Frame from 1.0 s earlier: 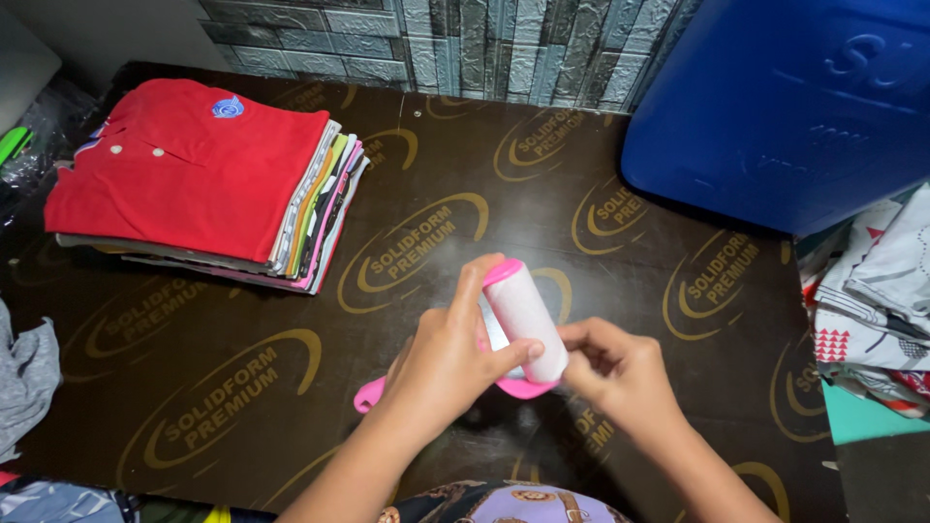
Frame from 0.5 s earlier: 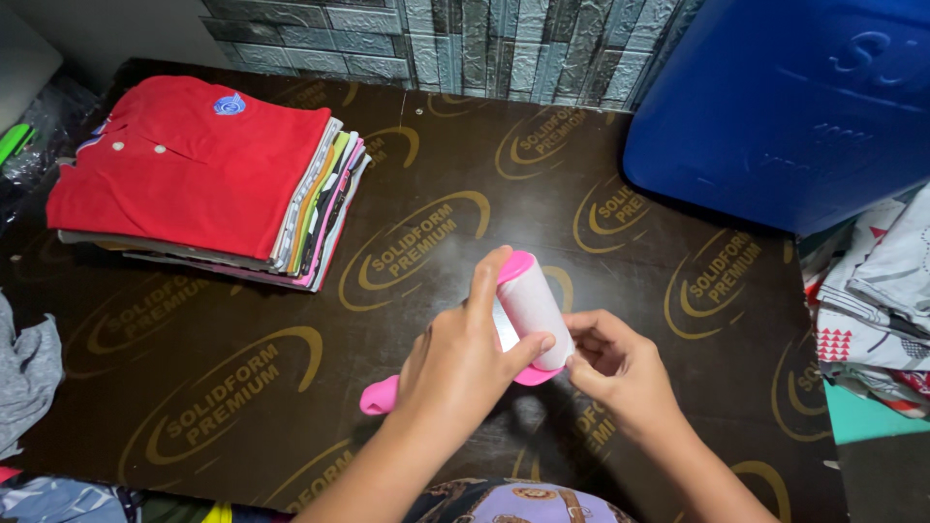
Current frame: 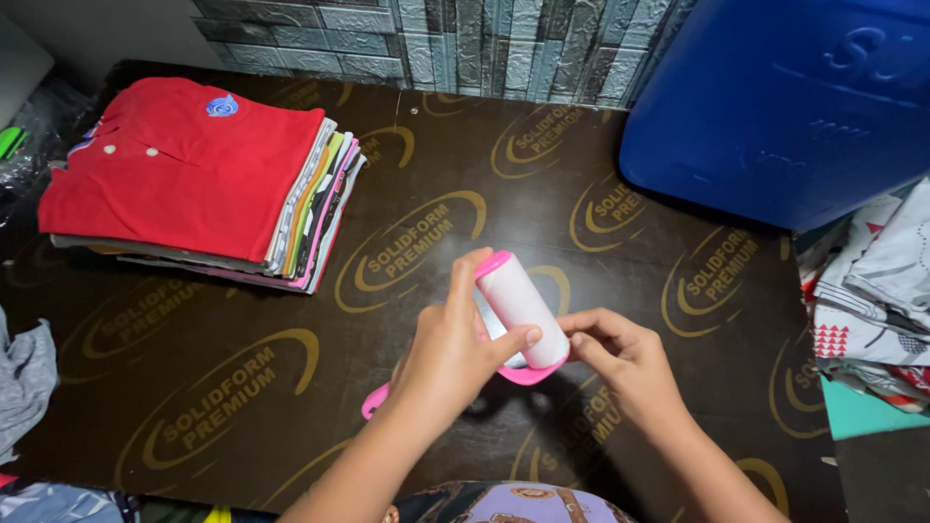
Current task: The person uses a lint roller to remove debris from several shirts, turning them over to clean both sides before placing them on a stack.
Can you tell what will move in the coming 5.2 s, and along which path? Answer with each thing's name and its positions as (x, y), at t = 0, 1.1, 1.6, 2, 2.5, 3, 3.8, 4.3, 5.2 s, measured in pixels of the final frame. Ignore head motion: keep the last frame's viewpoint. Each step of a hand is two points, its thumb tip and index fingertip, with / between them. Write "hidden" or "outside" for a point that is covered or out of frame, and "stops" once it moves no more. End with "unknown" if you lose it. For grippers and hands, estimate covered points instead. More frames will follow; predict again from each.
pink lint roller: (511, 325) (509, 320) (520, 320) (513, 319) (515, 325) (522, 333) (530, 319) (522, 342) (488, 353)
white lint roller sheet: hidden hidden hidden hidden hidden hidden hidden (581, 339) (649, 291)
left hand: (534, 339)/(483, 254) (528, 335)/(481, 249) (541, 336)/(498, 247) (530, 337)/(486, 251) (535, 345)/(489, 256) (543, 353)/(503, 259) (544, 343)/(511, 248) (539, 357)/(503, 269) (499, 370)/(472, 295)
right hand: (575, 339)/(559, 329) (579, 342)/(579, 344) (565, 351)/(578, 351) (566, 355)/(565, 338) (571, 356)/(566, 341) (575, 354)/(579, 353) (564, 350)/(573, 347) (606, 337)/(616, 339) (720, 308)/(709, 299)

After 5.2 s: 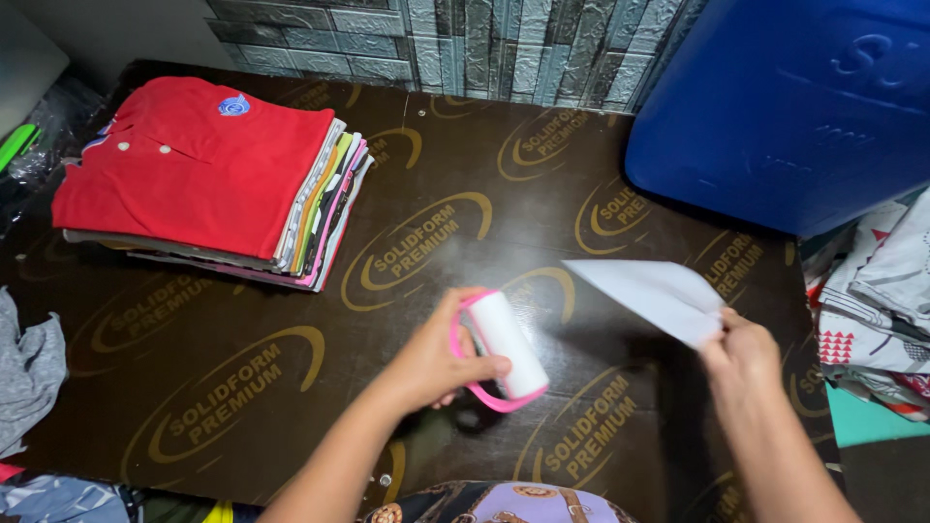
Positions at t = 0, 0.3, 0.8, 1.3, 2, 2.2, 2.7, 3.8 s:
pink lint roller: (494, 353) (510, 330) (515, 308) stops
white lint roller sheet: (654, 295) (670, 365) (609, 381) (528, 358) (537, 167) (539, 126) (543, 41) (411, 66)
left hand: (506, 368)/(480, 295) (518, 326)/(484, 279) (583, 375)/(562, 336) (530, 324)/(543, 315) (493, 220)/(500, 213) (494, 184)/(500, 182) (505, 80)/(510, 78) (258, 235)/(240, 209)
right hand: (726, 313)/(714, 303) (708, 306)/(702, 314) (687, 291)/(693, 296) (533, 328)/(516, 323) (555, 207)/(552, 245) (532, 187)/(526, 214) (559, 47)/(563, 36) (279, 220)/(262, 185)

